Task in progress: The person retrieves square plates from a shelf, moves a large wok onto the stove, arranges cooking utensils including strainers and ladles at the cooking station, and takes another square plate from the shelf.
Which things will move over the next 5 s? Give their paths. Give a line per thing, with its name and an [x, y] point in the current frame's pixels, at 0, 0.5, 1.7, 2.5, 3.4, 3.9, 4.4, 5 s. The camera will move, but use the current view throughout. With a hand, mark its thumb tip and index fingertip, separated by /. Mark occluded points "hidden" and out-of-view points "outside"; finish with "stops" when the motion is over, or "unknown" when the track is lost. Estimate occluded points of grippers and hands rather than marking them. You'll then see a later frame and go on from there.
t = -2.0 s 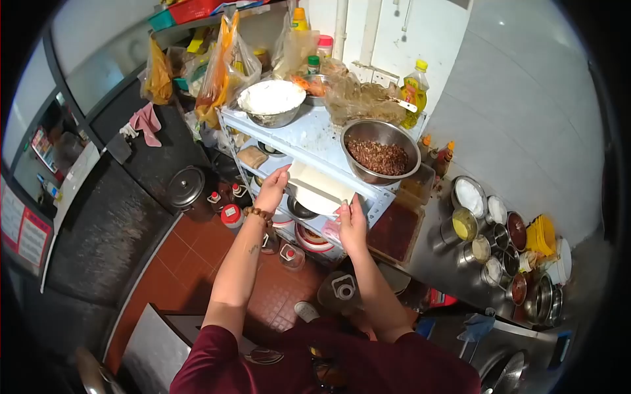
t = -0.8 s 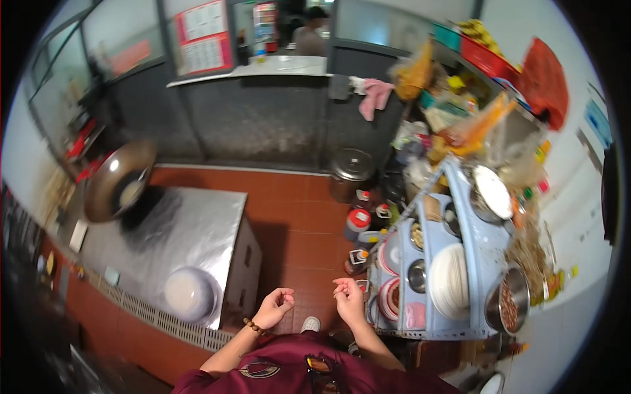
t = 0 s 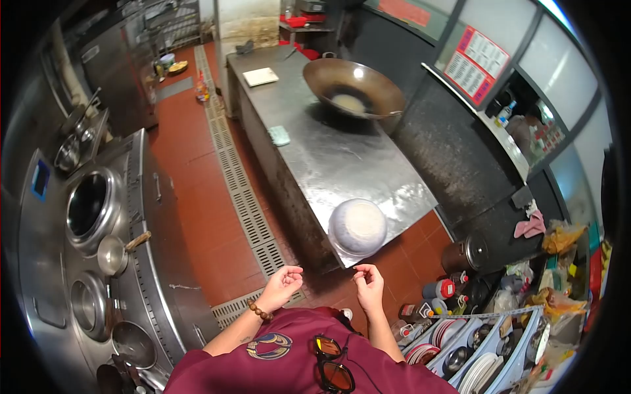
left hand: [301, 282]/[301, 271] [247, 265]/[246, 255] [227, 171]/[227, 168] [196, 130]/[198, 128] [193, 108]/[195, 106] [218, 82]/[220, 81] [234, 73]/[236, 71] [245, 69]/[248, 67]
right hand: [358, 275]/[357, 269] [301, 246]/[297, 241] [278, 21]/[268, 25] [191, 11]/[182, 15] [219, 45]/[222, 45] [246, 66]/[246, 68] [254, 77]/[255, 80] [255, 80]/[256, 86]

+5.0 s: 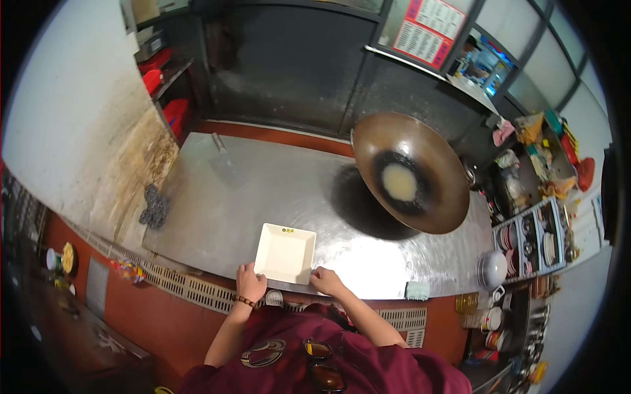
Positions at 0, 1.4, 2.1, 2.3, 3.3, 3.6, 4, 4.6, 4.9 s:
white square plate with logo: [285, 253] [285, 253] [285, 253] [285, 253] [285, 253] [285, 254] [291, 255] [390, 313] [430, 345]
left hand: [262, 275]/[253, 264] [261, 275]/[254, 265] [259, 234]/[284, 230] [185, 122]/[358, 188] [255, 260]/[250, 251] [256, 269]/[253, 261] [258, 269]/[260, 262] [360, 319]/[364, 311] [409, 346]/[412, 339]
right hand: [311, 277]/[315, 277] [304, 280]/[313, 277] [306, 281]/[313, 277] [305, 281]/[310, 274] [309, 277]/[315, 275] [307, 279]/[313, 276] [314, 288]/[316, 284] [397, 348]/[398, 345] [428, 376]/[429, 374]

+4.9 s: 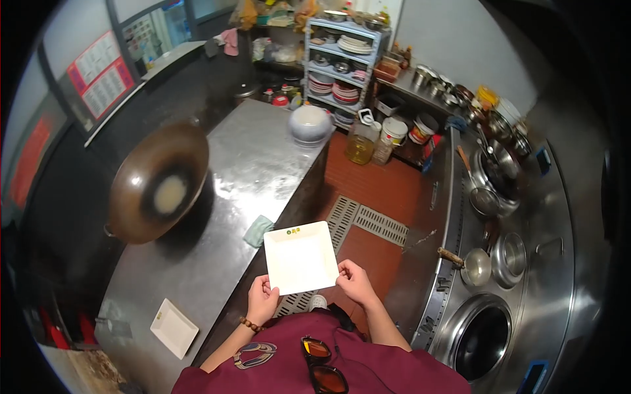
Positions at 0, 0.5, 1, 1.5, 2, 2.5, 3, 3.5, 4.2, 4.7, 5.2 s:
white square plate with logo: [301, 258] [364, 224] [384, 159] [382, 120] [386, 91] [384, 70] [365, 47] [357, 37] stops
left hand: [277, 288]/[273, 279] [334, 246]/[331, 238] [357, 171]/[356, 165] [360, 128]/[360, 124] [372, 99]/[370, 97] [373, 75]/[371, 74] [352, 49]/[352, 51] [344, 35]/[344, 37] [343, 32]/[343, 34] [340, 51]/[339, 51] [354, 71]/[353, 72]
right hand: [338, 277]/[338, 274] [390, 251]/[390, 247] [403, 188]/[404, 185] [399, 141]/[400, 138] [404, 105]/[403, 102] [399, 80]/[399, 79] [379, 54]/[378, 54] [368, 42]/[367, 42] [364, 38]/[365, 41] [362, 55]/[362, 54] [368, 67]/[366, 67]

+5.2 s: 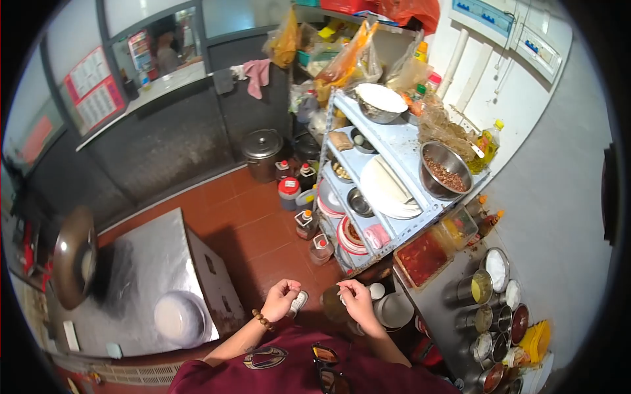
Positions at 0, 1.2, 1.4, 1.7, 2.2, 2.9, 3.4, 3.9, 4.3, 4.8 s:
white square plate with logo: [71, 335] [71, 335] [71, 335] [71, 335] [71, 335] [71, 335] [71, 335] [71, 335] [70, 338] [73, 349]
left hand: [298, 289]/[299, 287] outside outside outside outside unknown
right hand: [342, 288]/[340, 285] [165, 391]/[166, 389] outside outside outside [90, 383]/[92, 384] [78, 359]/[79, 358] [79, 347]/[81, 343] [75, 348]/[77, 345] [79, 364]/[81, 362]

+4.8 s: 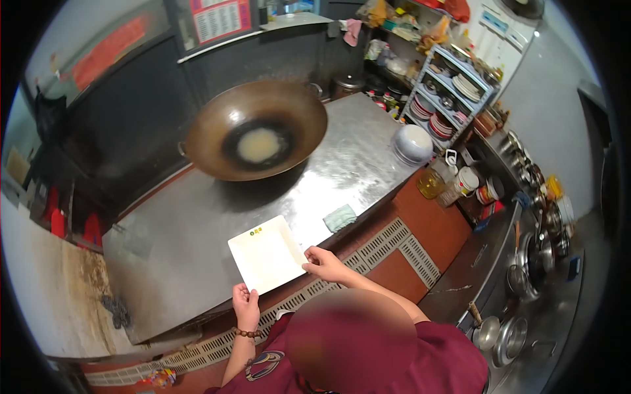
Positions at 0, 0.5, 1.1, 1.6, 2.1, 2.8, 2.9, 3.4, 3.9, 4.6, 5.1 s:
white square plate with logo: [268, 255] [384, 223] [465, 218] [482, 194] [484, 159] [485, 132] [487, 128] [489, 117] [478, 99] [471, 82] [469, 83]
left hand: [254, 289]/[250, 285] [362, 250]/[358, 245] [446, 227]/[444, 221] [465, 194]/[464, 191] [470, 155]/[468, 153] [475, 130]/[473, 129] [477, 128]/[476, 127] [482, 116]/[481, 116] [472, 97]/[470, 97] [463, 76]/[462, 77] [461, 72]/[461, 72]
right hand: [304, 266]/[306, 261] [411, 244]/[410, 240] [475, 245]/[476, 243] [490, 220]/[490, 219] [493, 180]/[493, 179] [496, 148]/[495, 147] [498, 143]/[498, 142] [500, 131]/[499, 130] [489, 111]/[488, 110] [479, 91]/[480, 91] [479, 86]/[478, 88]

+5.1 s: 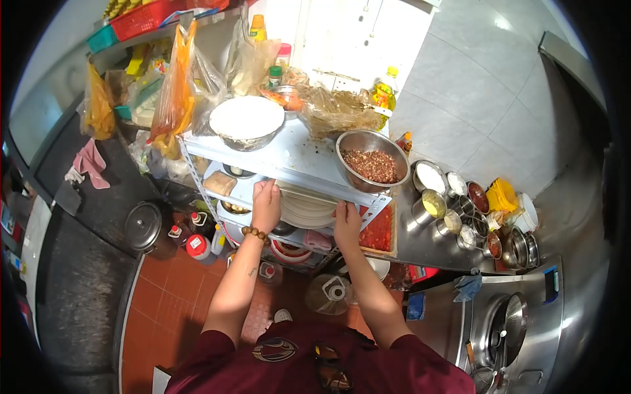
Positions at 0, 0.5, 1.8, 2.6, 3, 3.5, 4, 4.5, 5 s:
left hand: [276, 187]/[275, 178] [272, 220]/[261, 205] [342, 382]/[335, 379] outside outside outside outside unknown
right hand: [341, 202]/[339, 203] [334, 227]/[338, 218] [357, 356]/[357, 357] unknown

